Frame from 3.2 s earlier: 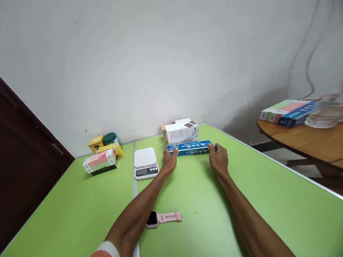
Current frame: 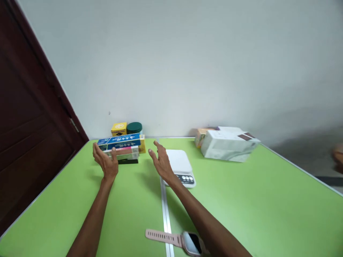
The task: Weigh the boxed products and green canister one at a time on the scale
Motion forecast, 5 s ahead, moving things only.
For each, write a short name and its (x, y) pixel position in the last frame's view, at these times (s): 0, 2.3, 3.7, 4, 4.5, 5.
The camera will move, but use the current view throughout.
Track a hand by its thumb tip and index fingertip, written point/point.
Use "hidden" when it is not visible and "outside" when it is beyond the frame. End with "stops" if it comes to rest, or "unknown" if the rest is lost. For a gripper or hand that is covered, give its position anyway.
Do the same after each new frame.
large white box with brown squares: (229, 146) (229, 146) (110, 162) (114, 161) stops
orange tissue pack: (201, 137) (201, 137) (201, 137) (201, 137) (201, 137) (208, 136)
left hand: (115, 148)/(96, 142) (147, 163)/(140, 155) (109, 170)/(100, 168) (111, 170)/(97, 164) (199, 150)/(181, 134) unknown
right hand: (150, 149)/(153, 141) (217, 167)/(208, 165) (117, 173)/(125, 156) (124, 176)/(131, 156) (213, 153)/(216, 147) (212, 143)/(216, 138)

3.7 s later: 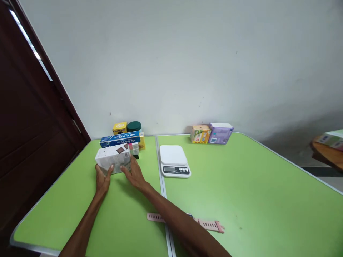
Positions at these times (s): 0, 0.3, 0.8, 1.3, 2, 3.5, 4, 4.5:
orange tissue pack: (200, 134) (200, 134) (200, 134) (200, 133) (185, 140) (173, 147) (170, 149) (118, 177)
left hand: (112, 165)/(104, 164) (115, 165)/(101, 161) (193, 144)/(177, 131) unknown
right hand: (120, 168)/(127, 153) (127, 170)/(132, 152) (207, 147)/(210, 142) (206, 138)/(210, 134) (194, 151)/(194, 141) (185, 151)/(184, 144) (172, 152)/(173, 144) (119, 188)/(127, 165)

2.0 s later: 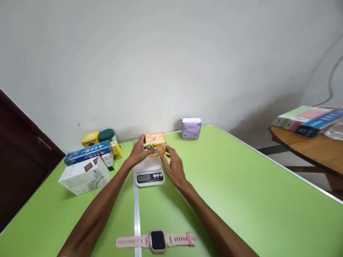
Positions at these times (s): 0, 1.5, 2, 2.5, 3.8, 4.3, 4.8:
orange tissue pack: (155, 144) (143, 154) (136, 159) (79, 203) (78, 198) stops
purple and white pack: (191, 128) (191, 128) (191, 128) (191, 128) (191, 128) (191, 127) (173, 134)
left hand: (158, 151)/(152, 140) (134, 159)/(128, 151) (131, 161)/(125, 149) (69, 209)/(73, 193) (193, 137)/(175, 134) (200, 133)/(184, 126) (179, 154)/(163, 132)
right hand: (163, 156)/(163, 145) (153, 158)/(155, 148) (136, 163)/(141, 151) (78, 217)/(93, 185) (206, 140)/(207, 138) (203, 128)/(199, 125) (186, 139)/(182, 130)

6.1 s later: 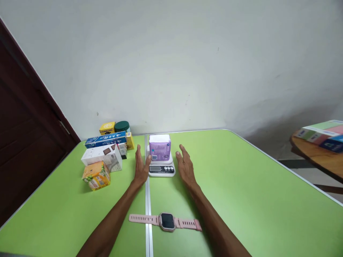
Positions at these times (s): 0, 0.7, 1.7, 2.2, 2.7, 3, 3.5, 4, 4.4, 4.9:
orange tissue pack: (96, 176) (96, 176) (97, 176) (93, 182) (110, 196) (155, 157) (160, 150) (159, 150) (159, 150) (183, 139)
purple and white pack: (160, 147) (122, 167) (115, 170) stops
left hand: (150, 155)/(140, 145) (119, 176)/(110, 166) (90, 179)/(90, 173) (94, 192)/(90, 178) (116, 211)/(110, 192) (158, 166)/(149, 152) (160, 158)/(154, 145) (143, 164)/(136, 155) (153, 158)/(142, 144) (184, 146)/(178, 135)
right hand: (177, 152)/(179, 145) (125, 175)/(128, 160) (103, 207)/(104, 192) (97, 206)/(104, 183) (119, 208)/(120, 187) (160, 163)/(159, 154) (162, 154)/(164, 149) (180, 163)/(181, 160) (173, 154)/(173, 147) (184, 145)/(186, 138)

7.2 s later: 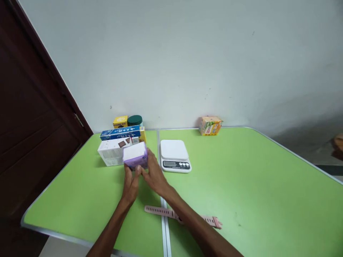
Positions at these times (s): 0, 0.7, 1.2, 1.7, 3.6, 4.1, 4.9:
large white box with brown squares: (114, 151) (114, 151) (114, 151) (114, 151) (114, 151) (117, 153) (174, 141)
purple and white pack: (136, 156) (175, 143) (174, 144) (173, 141) (233, 121) stops
left hand: (138, 165)/(133, 156) (170, 150)/(160, 142) (153, 154)/(148, 149) (173, 138)/(165, 131) (117, 159)/(99, 152) (105, 155)/(101, 151) (164, 145)/(154, 134)
right hand: (139, 166)/(146, 147) (176, 147)/(182, 138) (206, 154)/(199, 153) (165, 145)/(189, 134) (172, 145)/(173, 137) unknown

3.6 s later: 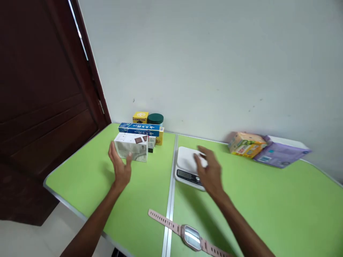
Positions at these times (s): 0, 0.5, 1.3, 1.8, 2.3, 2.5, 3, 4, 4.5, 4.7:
large white box with brown squares: (131, 146) (131, 147) (196, 152) (193, 151) (227, 154) (276, 170) (293, 165) (274, 159) stops
left hand: (131, 154)/(115, 142) (120, 147)/(116, 141) (185, 153)/(175, 137) (167, 150)/(161, 139) (222, 161)/(204, 139) (272, 178)/(240, 150) (305, 184)/(256, 150) (160, 156)/(143, 141) (125, 130)/(119, 128) (127, 131)/(122, 126)

